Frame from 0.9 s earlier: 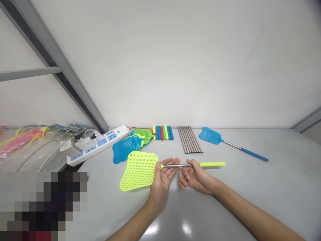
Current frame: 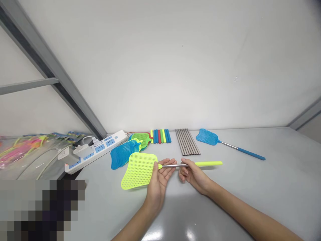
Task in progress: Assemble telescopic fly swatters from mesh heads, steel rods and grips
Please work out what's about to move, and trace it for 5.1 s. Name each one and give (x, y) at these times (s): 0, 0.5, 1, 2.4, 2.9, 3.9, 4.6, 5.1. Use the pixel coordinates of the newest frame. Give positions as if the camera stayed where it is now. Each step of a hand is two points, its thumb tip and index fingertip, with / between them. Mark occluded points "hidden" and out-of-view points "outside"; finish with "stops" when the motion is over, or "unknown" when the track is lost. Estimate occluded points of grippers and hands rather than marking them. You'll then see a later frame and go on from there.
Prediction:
neon yellow fly swatter: (171, 166) (169, 163) (169, 164) (169, 167) (169, 168) (168, 171) stops
left hand: (158, 162)/(168, 159) (153, 160)/(163, 157) (155, 162)/(167, 158) (156, 164)/(170, 161) (156, 164)/(170, 162) (159, 166)/(172, 167) (162, 168)/(176, 166) (163, 167)/(177, 165)
right hand: (184, 159)/(189, 174) (191, 154)/(195, 166) (189, 157)/(190, 172) (186, 160)/(185, 177) (186, 160)/(185, 177) (185, 161)/(181, 183) stops

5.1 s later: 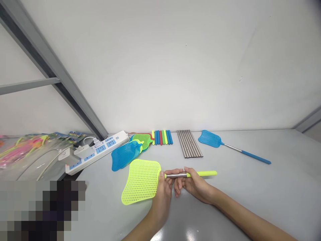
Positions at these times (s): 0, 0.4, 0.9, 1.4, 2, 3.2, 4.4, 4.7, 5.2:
neon yellow fly swatter: (172, 175) (171, 176) (171, 174) (170, 172) (169, 171) (170, 170) stops
left hand: (165, 171)/(179, 168) (164, 170)/(176, 171) (164, 170)/(176, 167) (164, 166)/(175, 165) (163, 167)/(175, 166) (162, 166)/(173, 165) (162, 166)/(173, 167) (163, 166)/(173, 166) (163, 165)/(167, 163)
right hand: (186, 165)/(182, 189) (186, 164)/(181, 189) (186, 162)/(182, 187) (184, 163)/(181, 184) (184, 162)/(182, 181) (184, 162)/(183, 180) stops

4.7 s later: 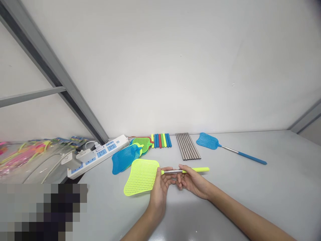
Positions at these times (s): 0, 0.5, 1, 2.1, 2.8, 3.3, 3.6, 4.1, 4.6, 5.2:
neon yellow fly swatter: (168, 172) (168, 170) (159, 163) (160, 166) (160, 167) (160, 167) (160, 166) stops
left hand: (162, 168)/(172, 168) (161, 167)/(166, 165) (151, 162)/(157, 159) (154, 165)/(161, 161) (155, 166)/(162, 161) (155, 165)/(162, 161) (155, 165)/(162, 161) (154, 163)/(161, 160) stops
right hand: (182, 163)/(181, 181) (182, 164)/(180, 179) (193, 156)/(184, 164) (191, 158)/(188, 168) (191, 159)/(188, 170) (190, 160)/(188, 172) (190, 159)/(188, 171) (189, 158)/(187, 171) (190, 157)/(186, 171) (189, 157)/(180, 170)

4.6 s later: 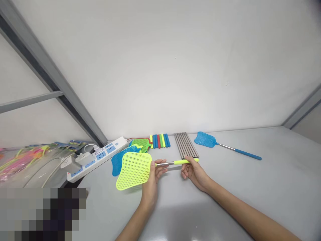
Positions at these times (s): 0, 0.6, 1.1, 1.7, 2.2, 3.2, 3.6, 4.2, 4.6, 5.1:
right hand: (188, 156)/(184, 170) (188, 156)/(179, 169) (187, 157)/(178, 174) (186, 158)/(176, 176) (186, 158)/(178, 169) (187, 157)/(178, 170) (186, 158)/(178, 171) (187, 159)/(177, 170) (186, 159)/(177, 169) (185, 159)/(180, 165)

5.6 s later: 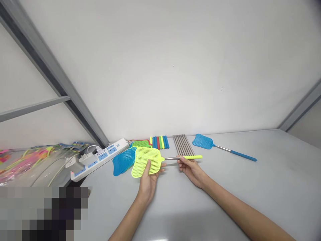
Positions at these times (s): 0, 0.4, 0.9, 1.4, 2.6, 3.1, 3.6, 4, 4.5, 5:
neon yellow fly swatter: (167, 159) (170, 161) (171, 159) (180, 157) (183, 159) (186, 156) (223, 149) stops
blue mesh swatter head: (125, 159) (125, 159) (125, 159) (125, 159) (125, 159) (125, 159) (125, 159) (130, 157) (130, 155) (129, 154)
left hand: (152, 161)/(155, 154) (157, 162)/(162, 158) (157, 162)/(162, 157) (159, 163)/(161, 156) (162, 165)/(166, 159) (160, 164)/(165, 159) (136, 160)/(128, 155) (134, 166)/(131, 156) (131, 163)/(130, 154) (130, 161)/(131, 153)
right hand: (182, 158)/(178, 157) (181, 160)/(178, 158) (184, 158)/(180, 156) (184, 158)/(180, 156) (185, 158)/(185, 157) (190, 152)/(191, 153) (220, 146)/(222, 146) (216, 147)/(216, 144) (218, 147)/(219, 147) (218, 147)/(219, 146)

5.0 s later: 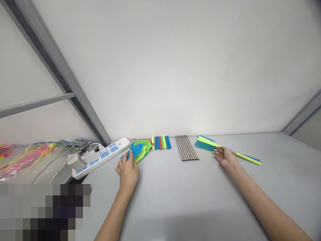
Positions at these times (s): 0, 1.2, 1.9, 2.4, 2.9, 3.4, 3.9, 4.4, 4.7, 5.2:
blue mesh swatter head: (132, 152) (131, 154) (127, 155) (127, 150) (136, 145) (151, 146) (155, 147) (158, 148) (159, 148) (162, 150)
steel telescopic rod: (193, 147) (193, 147) (193, 147) (194, 146) (198, 142) (196, 134) (196, 139) (192, 157) (192, 151) (192, 147)
left hand: (133, 159)/(133, 152) (138, 157)/(136, 153) (133, 157)/(134, 153) (129, 154)/(129, 150) (140, 156)/(141, 148) (154, 163)/(155, 155) (156, 165)/(156, 155) (158, 165)/(159, 155) (159, 165)/(161, 155) (161, 166)/(164, 156)
right hand: (221, 149)/(222, 147) (219, 151)/(220, 148) (197, 154)/(198, 150) (202, 154)/(200, 151) (207, 147)/(207, 148) (206, 147)/(204, 142) (207, 149)/(204, 143) (206, 145)/(204, 144) (207, 143)/(205, 142) (209, 142)/(209, 140)

